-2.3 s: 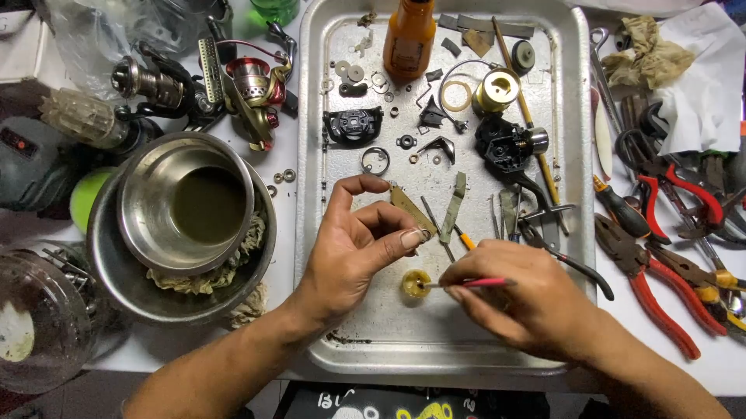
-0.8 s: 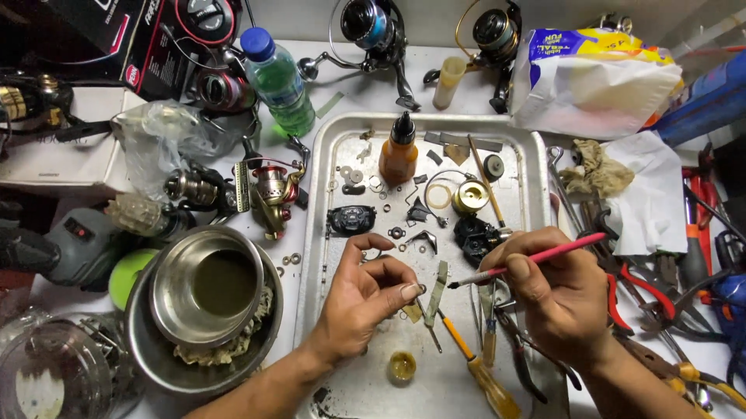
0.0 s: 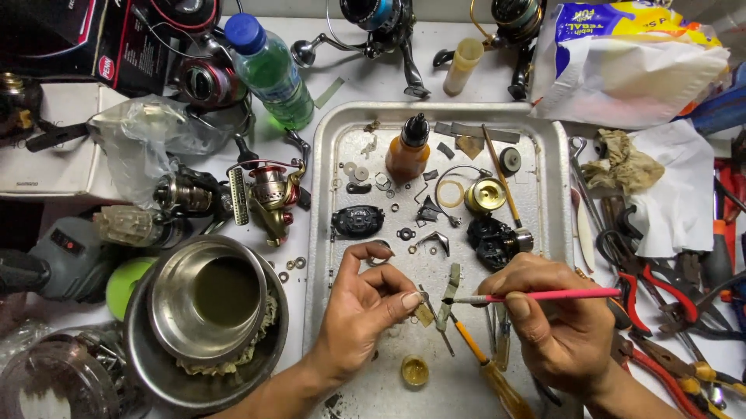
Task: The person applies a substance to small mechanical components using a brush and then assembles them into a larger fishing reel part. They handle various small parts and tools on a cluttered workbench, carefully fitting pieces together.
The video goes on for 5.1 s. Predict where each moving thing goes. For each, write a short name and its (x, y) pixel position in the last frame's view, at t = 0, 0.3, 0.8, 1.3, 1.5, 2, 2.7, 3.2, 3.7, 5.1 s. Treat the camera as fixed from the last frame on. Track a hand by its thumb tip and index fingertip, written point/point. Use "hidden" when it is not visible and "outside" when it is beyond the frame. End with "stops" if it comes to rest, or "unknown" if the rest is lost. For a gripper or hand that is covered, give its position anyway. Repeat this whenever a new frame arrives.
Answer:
pink-handled small brush: (532, 296) (518, 326) (505, 325) (500, 327) (499, 331) (501, 325) (493, 332) (497, 325) (500, 313) (456, 300)
right hand: (513, 298)/(500, 289) (502, 322)/(490, 312) (488, 324)/(478, 313) (485, 324)/(472, 313) (483, 329)/(472, 317) (482, 323)/(471, 311) (472, 334)/(464, 316) (479, 324)/(469, 308) (479, 312)/(463, 289) (434, 320)/(434, 296)

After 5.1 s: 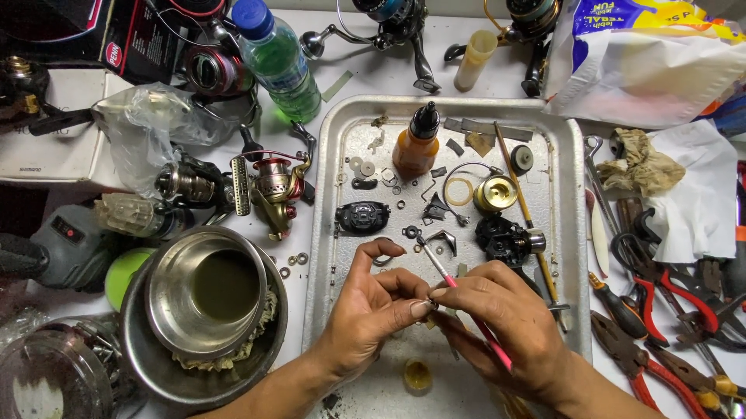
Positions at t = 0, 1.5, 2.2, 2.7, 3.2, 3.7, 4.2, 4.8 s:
pink-handled small brush: (464, 299) (514, 312) (524, 319) (514, 319) stops
right hand: (439, 320)/(440, 294) (502, 316)/(468, 304) (512, 320)/(480, 310) (502, 323)/(467, 311) (499, 321)/(471, 311) (514, 323)/(480, 310) stops

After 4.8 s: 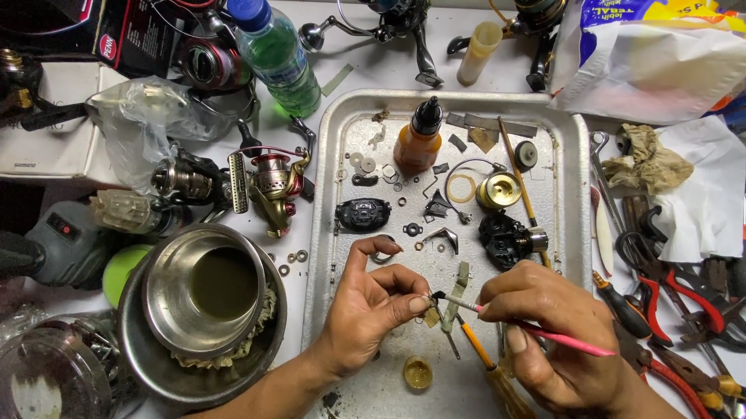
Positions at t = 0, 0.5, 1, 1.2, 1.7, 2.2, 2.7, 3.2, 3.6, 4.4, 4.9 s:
pink-handled small brush: (521, 325) (519, 334) (528, 313) (500, 328) (471, 383) (454, 416) (454, 415) (454, 418) (452, 418) outside outside
small metal ball bearing: (432, 300) (431, 302) (431, 299) (425, 293) (415, 297) (426, 313) (447, 348) (450, 349) (449, 350) (458, 389) (438, 378)
left hand: (421, 303)/(396, 253) (423, 305)/(397, 253) (421, 303)/(396, 252) (414, 299)/(388, 249) (405, 307)/(372, 257) (414, 324)/(385, 266) (434, 358)/(415, 289) (437, 357)/(417, 292) (435, 360)/(419, 291) (446, 387)/(436, 312) (429, 374)/(429, 303)
right hand: (515, 328)/(484, 317) (510, 338)/(482, 326) (508, 314)/(493, 295) (484, 342)/(475, 312) (476, 411)/(463, 397) outside/(453, 405) outside/(448, 402) outside/(444, 400) outside/(446, 400) (456, 409)/(477, 407) outside/(480, 412)

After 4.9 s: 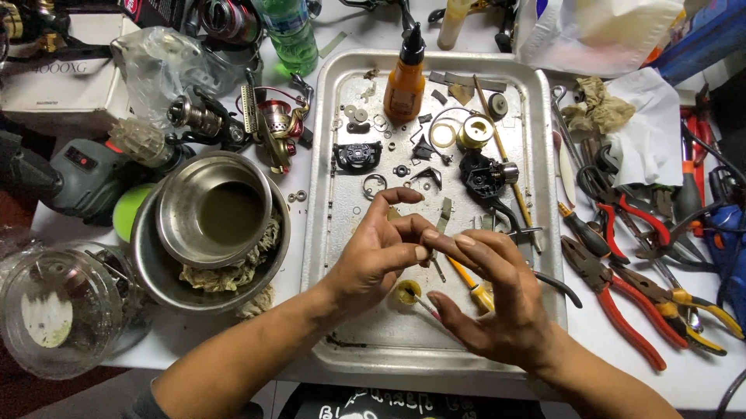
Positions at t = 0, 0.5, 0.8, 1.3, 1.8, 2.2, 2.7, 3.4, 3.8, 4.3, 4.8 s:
small metal ball bearing: (428, 250) (412, 233) (415, 238) hidden hidden hidden hidden (412, 226) (413, 215) (423, 239) hidden
black fishing reel body with stem: (488, 183) (488, 183) (488, 183) (488, 183) (488, 183) (488, 183) (488, 183) (488, 184) (483, 190) (435, 257) (441, 250)
left hand: (420, 254)/(418, 203) (408, 237)/(400, 187) (413, 241)/(402, 192) (415, 246)/(405, 197) (425, 264)/(418, 210) (421, 248)/(413, 201) (424, 255)/(413, 205) (407, 230)/(399, 193) (408, 220)/(395, 184) (421, 241)/(404, 202) (433, 249)/(436, 234)
right hand: (431, 294)/(462, 248) (422, 323)/(451, 246) (426, 330)/(455, 241) (432, 336)/(456, 237) (435, 338)/(456, 233) (437, 339)/(458, 232) (437, 336)/(457, 231) (492, 215)/(519, 195) (489, 222)/(507, 212) (459, 271)/(461, 255) (463, 264)/(466, 250)

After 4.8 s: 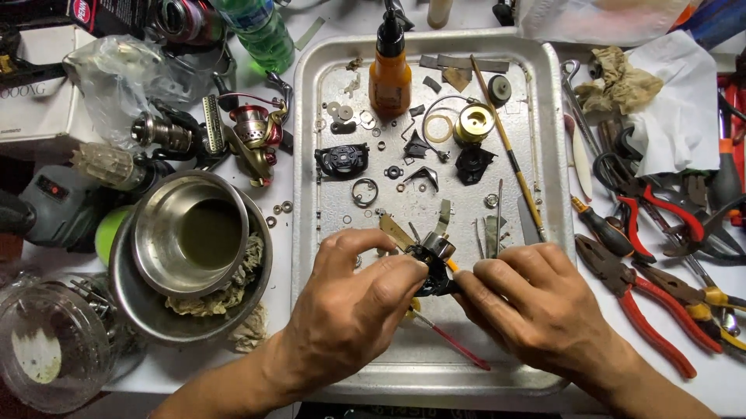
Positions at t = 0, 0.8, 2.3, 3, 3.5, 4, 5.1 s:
black fishing reel body with stem: (435, 270) (432, 276) (407, 256) (415, 259) (412, 257) (416, 260) (398, 255)
left hand: (421, 277)/(419, 268) (409, 267)/(387, 209) (368, 230)/(421, 195) (375, 237)/(429, 203) (376, 232)/(428, 199) (382, 235)/(430, 203) (355, 208)/(417, 188)
right hand: (458, 290)/(461, 273) (464, 290)/(461, 273) (415, 321)/(406, 298) (416, 319)/(414, 300) (419, 315)/(416, 296) (425, 314)/(421, 293) (508, 214)/(513, 204)

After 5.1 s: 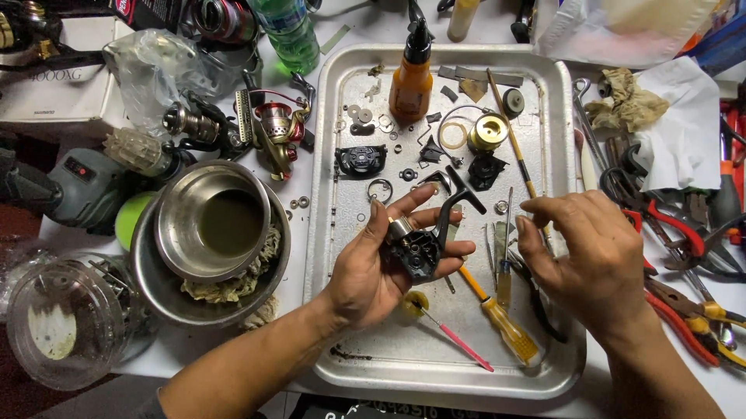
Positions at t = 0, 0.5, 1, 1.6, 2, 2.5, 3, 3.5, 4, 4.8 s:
pink-handled small brush: (452, 338) (452, 338) (452, 338) (473, 303) (473, 277) (475, 280) (472, 281) (479, 274) (469, 274) (532, 234)
black fishing reel body with stem: (417, 248) (415, 244) (405, 232) (412, 238) (420, 244) (426, 257) (422, 256) (420, 246) (427, 246) (405, 232)
left hand: (378, 202)/(435, 189) (372, 198)/(432, 188) (361, 195)/(412, 169) (375, 212)/(416, 172) (406, 252)/(414, 176) (436, 286)/(419, 187) (433, 283)/(414, 185) (416, 263)/(404, 174) (421, 258)/(414, 174) (371, 201)/(402, 165)
right hand: (521, 216)/(527, 208) (506, 225)/(501, 208) (455, 349)/(482, 335) (471, 317)/(475, 305) (469, 288)/(479, 278) (465, 283)/(475, 273) (466, 287)/(470, 275) (477, 285)/(484, 272) (467, 279)/(476, 270) (534, 251)/(534, 229)

